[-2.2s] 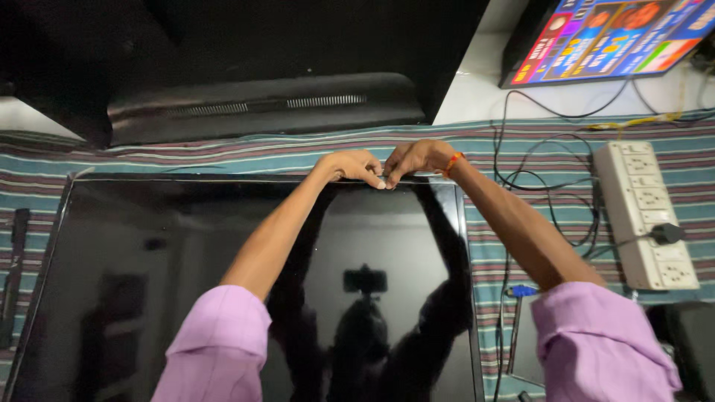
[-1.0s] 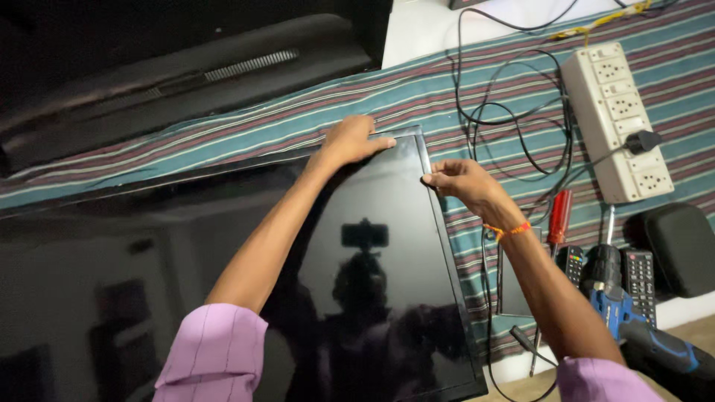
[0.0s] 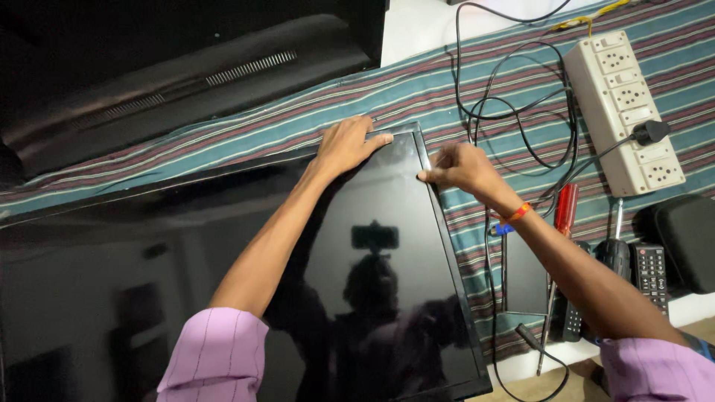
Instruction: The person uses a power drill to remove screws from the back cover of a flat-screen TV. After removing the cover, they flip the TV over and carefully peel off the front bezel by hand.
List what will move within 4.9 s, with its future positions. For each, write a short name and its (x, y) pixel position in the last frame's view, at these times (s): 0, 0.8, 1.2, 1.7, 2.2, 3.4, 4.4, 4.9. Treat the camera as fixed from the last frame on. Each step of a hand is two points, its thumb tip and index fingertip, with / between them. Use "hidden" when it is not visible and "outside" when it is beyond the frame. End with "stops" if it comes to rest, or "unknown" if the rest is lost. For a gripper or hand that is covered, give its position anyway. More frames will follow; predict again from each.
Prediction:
black flat-screen TV with thin bezel: (229, 307) (238, 298) (240, 299) (239, 298) (239, 299) (233, 297) (241, 299) (239, 290)
left hand: (390, 139)/(366, 135) (380, 149)/(361, 145) (379, 153)/(352, 148) (380, 142)/(362, 134) (381, 142)/(358, 137) (389, 137)/(367, 130) (333, 151)/(316, 147) (341, 154)/(326, 150)
right hand: (421, 174)/(434, 164) (386, 152)/(372, 143) (389, 152)/(380, 140) (391, 150)/(385, 143) (391, 148)/(384, 136) (431, 218)/(444, 211) (346, 146)/(340, 132) (341, 151)/(342, 150)

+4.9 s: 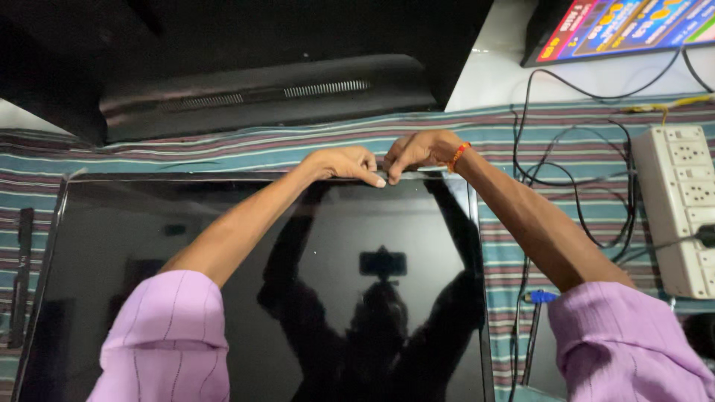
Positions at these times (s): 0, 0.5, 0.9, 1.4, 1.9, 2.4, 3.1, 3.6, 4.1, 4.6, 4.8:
black flat-screen TV with thin bezel: (259, 296) (257, 295) (258, 303) (273, 300) (277, 286) (259, 287) (257, 274) (262, 280) (272, 290) (266, 291) (261, 289)
left hand: (387, 187)/(372, 180) (389, 184)/(375, 166) (388, 173)/(374, 160) (257, 169)/(224, 147) (237, 168)/(212, 150) (216, 165)/(211, 143) (238, 167)/(231, 143) (240, 164)/(230, 140) (233, 161)/(222, 150) (203, 163)/(199, 147) (104, 174)/(88, 170)
right hand: (387, 184)/(388, 184) (398, 184)/(393, 175) (396, 174)/(391, 156) (394, 165)/(390, 149) (290, 162)/(297, 140) (128, 181)/(139, 165) (136, 177)/(147, 167) (166, 154)/(178, 139) (248, 174)/(253, 152) (250, 166)/(255, 156) (246, 165)/(254, 154)

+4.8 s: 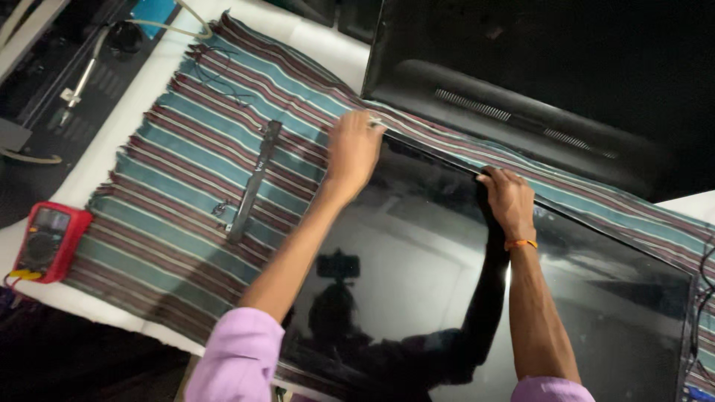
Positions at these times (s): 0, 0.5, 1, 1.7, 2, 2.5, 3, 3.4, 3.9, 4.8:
black flat-screen TV with thin bezel: (475, 293) (473, 291) (474, 289) (472, 283) (475, 278) (478, 281) (478, 280) (475, 283) (472, 295) (476, 290)
left hand: (382, 134)/(370, 123) (353, 156)/(336, 162) (352, 160)/(330, 163) (334, 191)/(313, 191) (296, 268)/(290, 265) (294, 272)/(287, 266) (299, 268)/(279, 270) (351, 146)/(339, 151) (364, 137)/(357, 141) (369, 136)/(350, 140)
right hand: (480, 176)/(487, 170) (479, 175)/(486, 169) (477, 178)/(486, 171) (478, 175)/(486, 170) (478, 174)/(487, 172) (478, 175)/(488, 172) (480, 174)/(489, 172) (479, 173)/(488, 170) (475, 175)/(483, 170) (424, 137)/(422, 124)

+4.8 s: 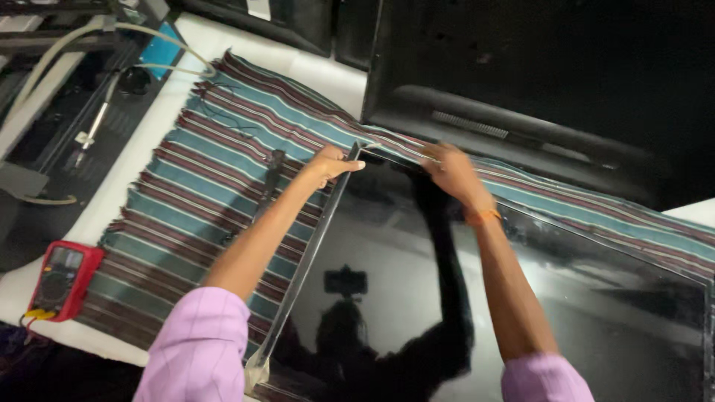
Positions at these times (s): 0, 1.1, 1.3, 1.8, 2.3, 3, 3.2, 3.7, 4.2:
black flat-screen TV with thin bezel: (486, 313) (474, 289) (473, 289) (474, 292) (477, 296) (475, 298) (478, 298) (483, 317) (422, 292)
left hand: (370, 163)/(352, 167) (372, 159)/(362, 160) (371, 159)/(360, 160) (372, 162)/(354, 163) (361, 181)/(348, 180) (358, 190)/(340, 192) (357, 189)/(336, 189) (316, 262)/(301, 266) (285, 243)/(266, 230)
right hand: (424, 161)/(422, 149) (364, 158)/(362, 155) (366, 157)/(363, 155) (369, 157)/(369, 152) (380, 164)/(380, 152) (382, 161)/(383, 146) (381, 158)/(382, 142) (450, 261)/(454, 257) outside

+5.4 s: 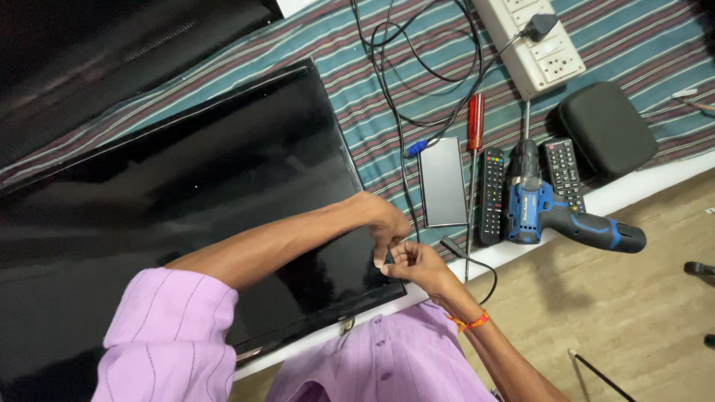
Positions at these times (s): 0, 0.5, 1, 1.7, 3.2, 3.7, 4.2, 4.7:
black flat-screen TV with thin bezel: (179, 246) (188, 227) (190, 231) (190, 243) (185, 239) stops
left hand: (372, 265)/(379, 249) (375, 283)/(393, 272) (378, 286)/(395, 265) (359, 238)/(370, 225) (373, 234)/(373, 208) (376, 235)/(377, 208) (383, 234)/(383, 207) (388, 225)/(382, 195)
right hand: (383, 271)/(400, 266) (385, 288)/(398, 279) (388, 288)/(402, 281) (375, 243)/(385, 236) (348, 131)/(346, 134) (337, 133)/(355, 125) (341, 129)/(356, 122) (347, 129)/(361, 123)

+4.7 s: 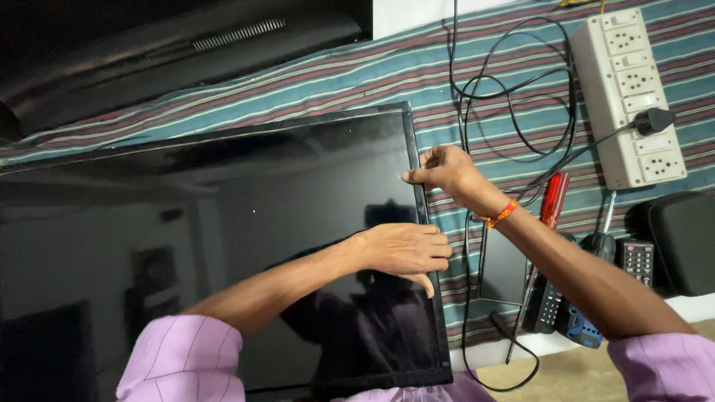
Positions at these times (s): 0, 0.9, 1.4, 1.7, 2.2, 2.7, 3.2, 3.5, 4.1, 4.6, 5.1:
black flat-screen TV with thin bezel: (218, 262) (218, 251) (215, 253) (218, 259) (214, 262) (216, 262) (221, 264) (222, 263) (221, 259) (220, 253) (223, 241)
left hand: (433, 298)/(432, 263) (384, 123)/(370, 114) (392, 123)/(376, 113) (394, 123)/(377, 113) (355, 126)/(340, 118) (361, 128)/(343, 117) (363, 131)/(345, 119) (364, 129)/(344, 115) (356, 120)/(340, 112) (354, 122)/(336, 120) (345, 131)/(333, 130)
right hand: (405, 178)/(421, 175) (403, 174)/(423, 173) (402, 130)/(416, 131) (406, 131)/(419, 129) (407, 124)/(423, 115) (379, 118)/(376, 111) (374, 126)/(375, 120) (375, 124)/(371, 113) (364, 118)/(367, 107) (359, 119)/(358, 106) (349, 127)/(341, 126)

